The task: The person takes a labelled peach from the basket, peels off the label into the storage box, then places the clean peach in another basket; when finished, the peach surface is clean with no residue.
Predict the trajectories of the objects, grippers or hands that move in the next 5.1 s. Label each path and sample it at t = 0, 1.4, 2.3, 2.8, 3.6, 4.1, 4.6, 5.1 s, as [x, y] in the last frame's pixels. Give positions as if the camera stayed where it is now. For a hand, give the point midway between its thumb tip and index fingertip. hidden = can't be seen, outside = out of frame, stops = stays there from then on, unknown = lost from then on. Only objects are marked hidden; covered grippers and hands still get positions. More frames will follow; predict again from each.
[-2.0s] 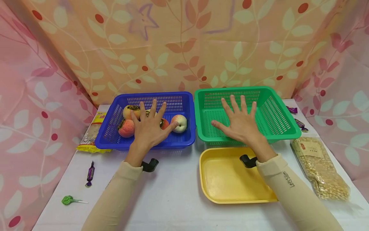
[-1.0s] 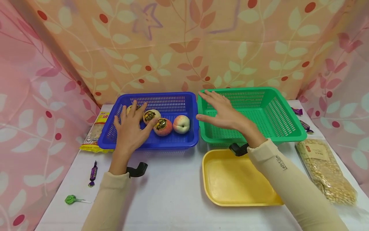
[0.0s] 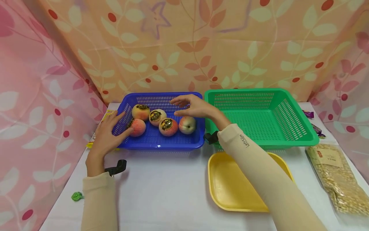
pink-red peach: [168, 127] [168, 127] [163, 120] [172, 127] [188, 157] [191, 172] stops
black and gold sticker label: [167, 124] [167, 125] [161, 117] [173, 123] [189, 154] [190, 170] stops
right hand: [171, 109] [163, 127] [158, 120] [167, 128] [184, 158] [186, 173] [184, 177] [184, 177]

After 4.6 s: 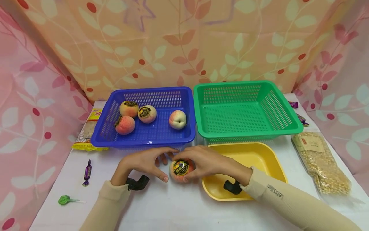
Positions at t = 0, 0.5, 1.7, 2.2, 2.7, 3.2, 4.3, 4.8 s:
pink-red peach: [182, 170] [182, 170] [183, 173] [183, 169] [183, 169] [183, 169] [185, 153] [213, 100]
black and gold sticker label: [181, 168] [181, 168] [183, 170] [200, 159] [219, 166] [216, 169] stops
left hand: [173, 167] [178, 169] [182, 173] [183, 171] [182, 171] [182, 171] [185, 155] [213, 100]
right hand: [176, 172] [176, 172] [180, 166] [197, 154] [214, 162] [216, 166] [284, 115] [283, 116]

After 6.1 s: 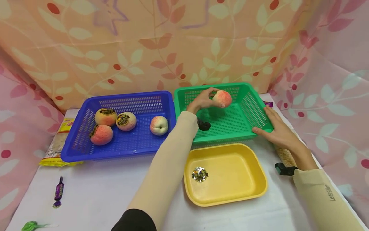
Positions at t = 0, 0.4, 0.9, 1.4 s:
pink-red peach: [222, 99] [221, 105] [221, 107] [225, 104]
left hand: [222, 98] [222, 104] [222, 105] [220, 96]

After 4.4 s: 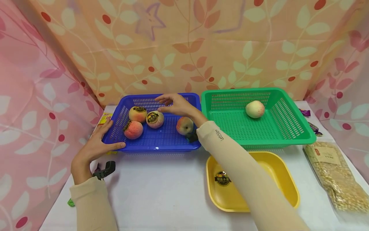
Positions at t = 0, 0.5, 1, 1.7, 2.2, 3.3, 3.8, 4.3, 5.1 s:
pale cream and pink peach: [155, 119] [155, 119] [154, 119] [153, 121] [152, 116] [177, 136] [181, 161] [185, 177] [187, 178]
black and gold sticker label: [152, 117] [152, 117] [152, 117] [149, 118] [148, 112] [171, 133] [176, 159] [180, 175] [183, 176]
right hand: [155, 106] [152, 116] [149, 118] [150, 120] [149, 116] [175, 136] [179, 164] [183, 176] [185, 178]

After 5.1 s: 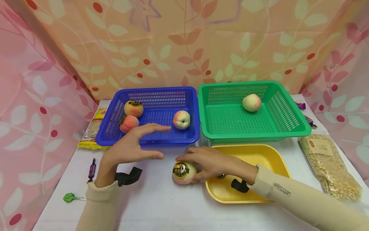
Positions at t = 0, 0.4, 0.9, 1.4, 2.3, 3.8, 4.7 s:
black and gold sticker label: [180, 170] [182, 170] [183, 168] [184, 168] [187, 170] [225, 185] [229, 189]
left hand: [165, 144] [175, 161] [175, 165] [183, 172] [185, 173] [183, 172] [182, 177]
right hand: [182, 172] [183, 172] [185, 171] [187, 169] [184, 166] [223, 184] [238, 185]

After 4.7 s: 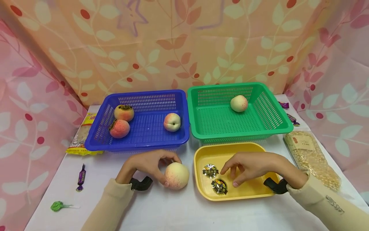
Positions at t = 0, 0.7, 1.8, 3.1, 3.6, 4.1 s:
pale cream and pink peach: [176, 176] [195, 143] [242, 98] [244, 119] [252, 126] [252, 126]
left hand: [173, 177] [192, 146] [241, 97] [245, 118] [246, 117] [249, 109]
right hand: [228, 182] [267, 116] [272, 117] stops

